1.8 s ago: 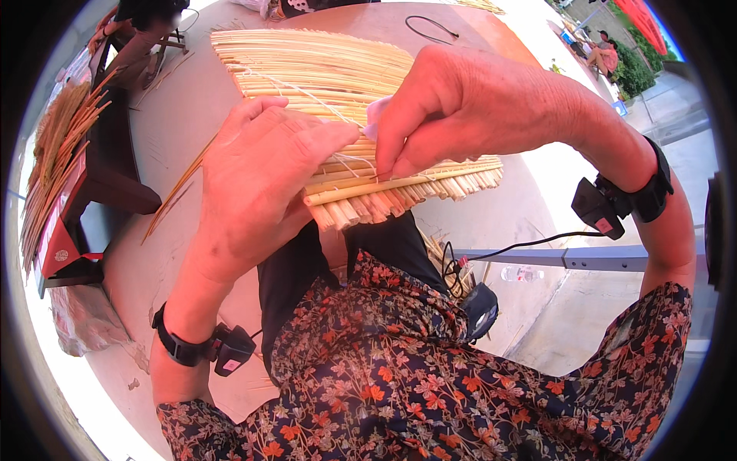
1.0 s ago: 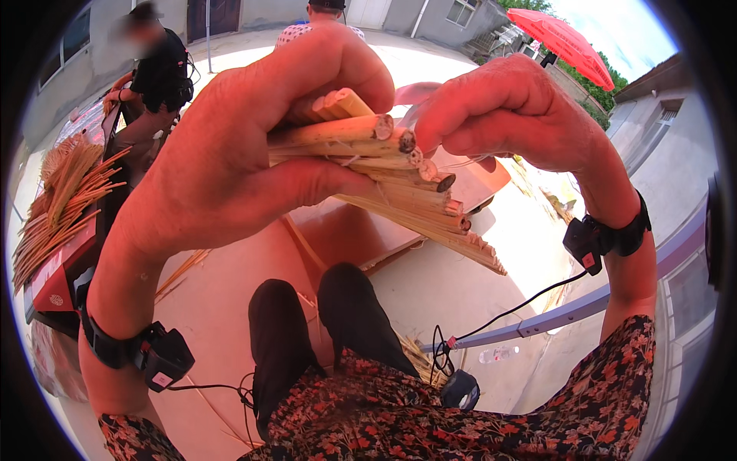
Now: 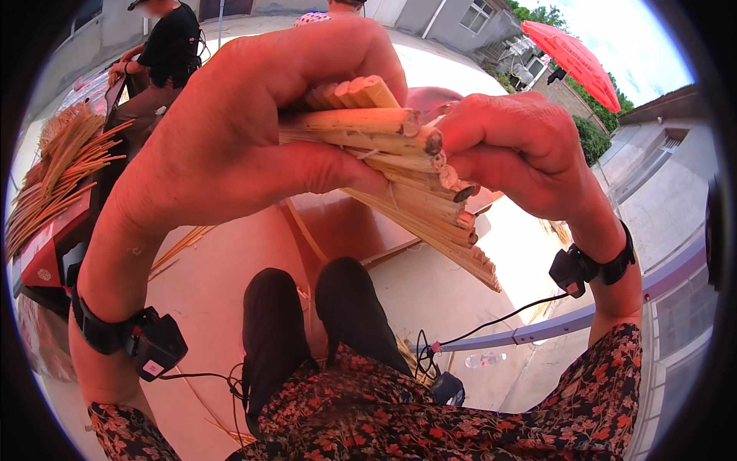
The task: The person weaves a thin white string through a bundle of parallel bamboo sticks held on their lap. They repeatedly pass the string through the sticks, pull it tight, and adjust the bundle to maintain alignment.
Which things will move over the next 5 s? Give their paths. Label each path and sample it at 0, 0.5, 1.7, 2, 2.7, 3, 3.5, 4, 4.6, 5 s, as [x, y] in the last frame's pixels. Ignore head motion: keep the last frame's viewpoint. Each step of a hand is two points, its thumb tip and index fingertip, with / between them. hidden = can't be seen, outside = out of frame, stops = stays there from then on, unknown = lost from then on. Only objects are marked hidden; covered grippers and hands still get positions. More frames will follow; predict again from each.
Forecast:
bamboo stick mat: [403, 179] [367, 200] [405, 181] [415, 175] [402, 172] [379, 188] [364, 203] [343, 200] [392, 246] [388, 255]
white string with needle: [435, 187] [408, 191] hidden hidden hidden [435, 186] [420, 203] [386, 196] [364, 262] [366, 282]
left hand: [360, 184]/[377, 113] [326, 199]/[337, 153] [344, 168]/[372, 120] [360, 155]/[385, 103] [362, 178]/[387, 138] [357, 187]/[378, 156] [336, 199]/[366, 171] [319, 209]/[335, 182] [358, 300]/[368, 282] [366, 319]/[383, 299]
right hand: [447, 171]/[436, 161] [419, 204]/[397, 192] [432, 174]/[444, 159] [440, 175]/[447, 144] [425, 205]/[450, 156] [411, 240]/[439, 178] [394, 255]/[414, 190] [375, 254]/[384, 138] [400, 319]/[384, 298] [389, 326]/[382, 307]

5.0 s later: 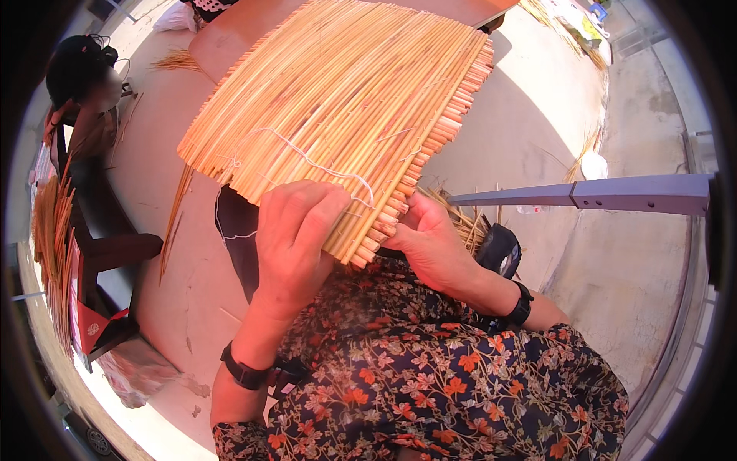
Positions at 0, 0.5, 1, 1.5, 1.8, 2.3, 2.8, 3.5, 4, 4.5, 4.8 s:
bamboo stick mat: [343, 115] [360, 103] [357, 89] [341, 103] [328, 119] [327, 124] [321, 131] [321, 131] [321, 131] [323, 127] [330, 123]
white string with needle: [322, 167] [336, 159] [321, 154] [417, 169] [384, 221] [393, 244] [361, 217] [360, 227] [357, 221] [401, 240] [385, 216]
left hand: [339, 223]/[344, 193] [346, 207]/[350, 167] [331, 161]/[302, 115] [318, 195]/[310, 161] [312, 212]/[323, 186] [311, 226]/[321, 196] [262, 214]/[229, 173] [266, 207]/[257, 196] [315, 225]/[304, 213] [332, 234]/[339, 202] [334, 217]/[342, 190]
right hand: [373, 226]/[363, 192] [370, 212]/[364, 183] [353, 239]/[353, 229] [470, 148]/[463, 148] [430, 205]/[429, 212] [458, 237]/[460, 239] [419, 208]/[419, 214] [436, 214]/[438, 220] [434, 223]/[437, 227] [458, 232]/[460, 231] [397, 196]/[390, 202]

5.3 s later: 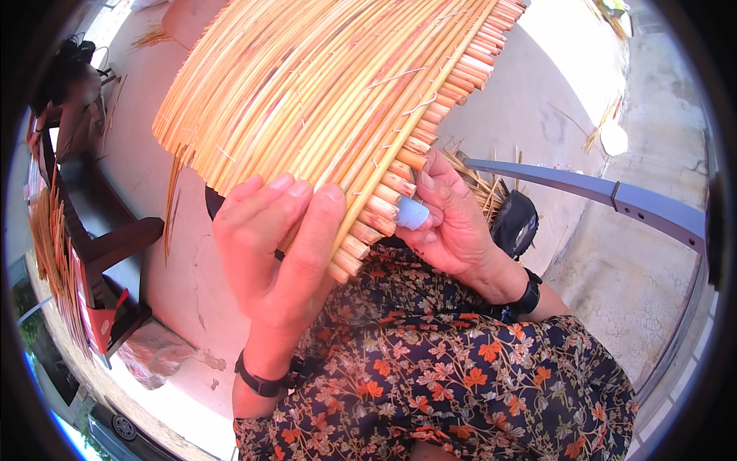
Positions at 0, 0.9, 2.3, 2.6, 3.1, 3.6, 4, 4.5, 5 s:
bamboo stick mat: [328, 98] [147, 23] [145, 10] [143, 8] [144, 12] [288, 18] [338, 89] [322, 109] [320, 115]
white string with needle: [368, 201] [154, 200] [51, 117] [206, 192] [200, 190] [285, 267] [309, 202] [309, 219] [305, 233]
right hand: [430, 164]/[431, 173] [142, 104]/[144, 88] [96, 99]/[83, 101] [108, 106]/[78, 123] [107, 106]/[73, 108] [295, 207]/[254, 193] [377, 230]/[360, 230] [376, 224]/[371, 233] [363, 231]/[359, 247]

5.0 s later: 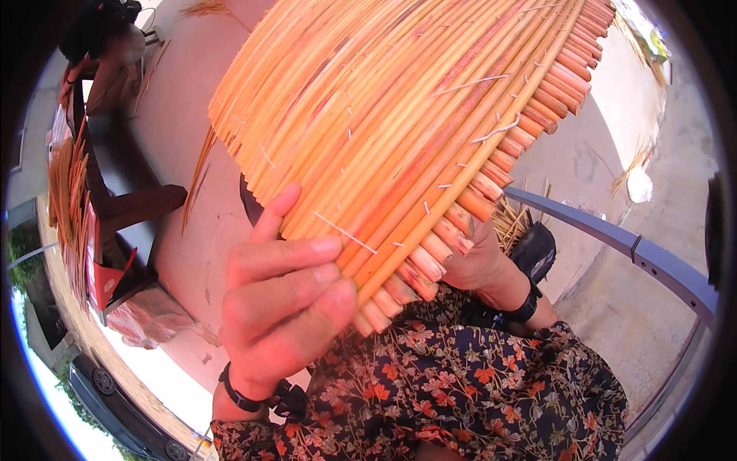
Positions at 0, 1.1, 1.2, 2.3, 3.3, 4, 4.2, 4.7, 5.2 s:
bamboo stick mat: [397, 127] [404, 141] [403, 136] [429, 101] [395, 105] [377, 97] [390, 100] [364, 71] [359, 63]
white string with needle: [346, 233] [369, 222] [366, 217] [366, 223] [363, 202] [348, 193] [354, 192] [264, 198] [262, 199]
left hand: [354, 283]/[354, 296] [370, 276]/[387, 271] [368, 271]/[383, 267] [361, 255]/[370, 252] [356, 243]/[351, 216] [337, 167]/[321, 159] [347, 213]/[335, 190] [359, 210]/[353, 206] [360, 204]/[356, 200]
right hand: [402, 241]/[396, 255] [399, 249]/[375, 214] [408, 249]/[375, 212] [403, 232]/[365, 203] [443, 214]/[438, 193] [392, 200]/[374, 184] [391, 190]/[372, 176] [393, 194]/[372, 178] [397, 189]/[375, 172]

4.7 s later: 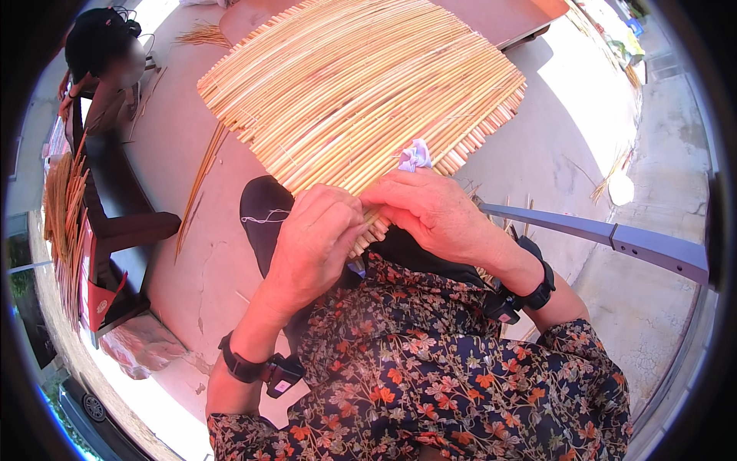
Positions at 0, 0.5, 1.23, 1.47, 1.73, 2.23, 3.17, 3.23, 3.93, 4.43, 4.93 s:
bamboo stick mat: [363, 101] [358, 95] [369, 110] [369, 110] [369, 110] [369, 110] [369, 110] [369, 110] [368, 138] [361, 141] [360, 140]
white string with needle: [271, 217] [268, 218] [347, 152] [323, 162] [342, 145] [334, 118] [311, 114] [310, 112] [332, 130] stops
left hand: [358, 227]/[354, 222] [358, 222]/[355, 218] [347, 157]/[339, 154] [303, 138]/[300, 134] [353, 171]/[340, 149] [332, 113]/[335, 125] [177, 130]/[150, 127] [170, 164]/[158, 165] [335, 210]/[360, 222] [337, 212]/[363, 226] [353, 224]/[369, 233]
right hand: [388, 211]/[369, 198] [391, 207]/[371, 193] [363, 166]/[340, 150] [329, 172]/[324, 173] outside/[327, 14] outside [354, 151]/[353, 155] [353, 155]/[352, 158] [376, 191]/[365, 189] [382, 204]/[366, 201] [385, 206]/[373, 204]

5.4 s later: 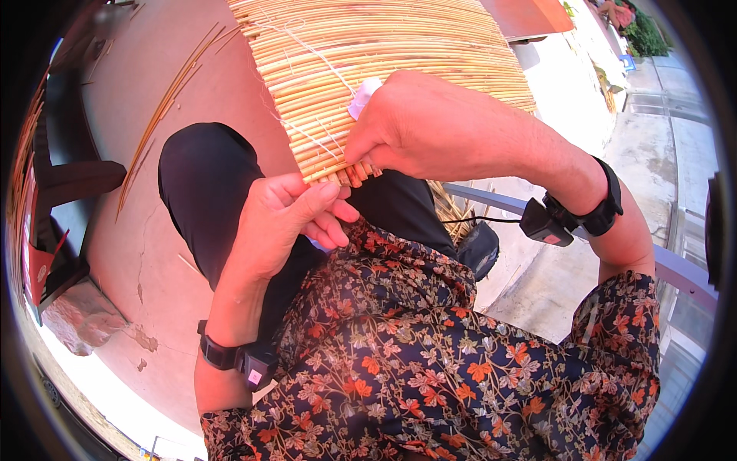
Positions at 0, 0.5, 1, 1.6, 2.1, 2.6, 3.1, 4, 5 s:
bamboo stick mat: [375, 60] [371, 60] [373, 41] [377, 25] outside outside hidden hidden hidden
white string with needle: [322, 60] [311, 54] [308, 49] [364, 18] hidden hidden hidden hidden hidden
left hand: [333, 180]/[343, 194] [335, 184]/[345, 197] [343, 185]/[352, 187] [349, 86]/[386, 44] unknown
right hand: [379, 154]/[373, 152] [353, 151]/[368, 145] [356, 147]/[363, 139] [439, 124]/[423, 119] unknown

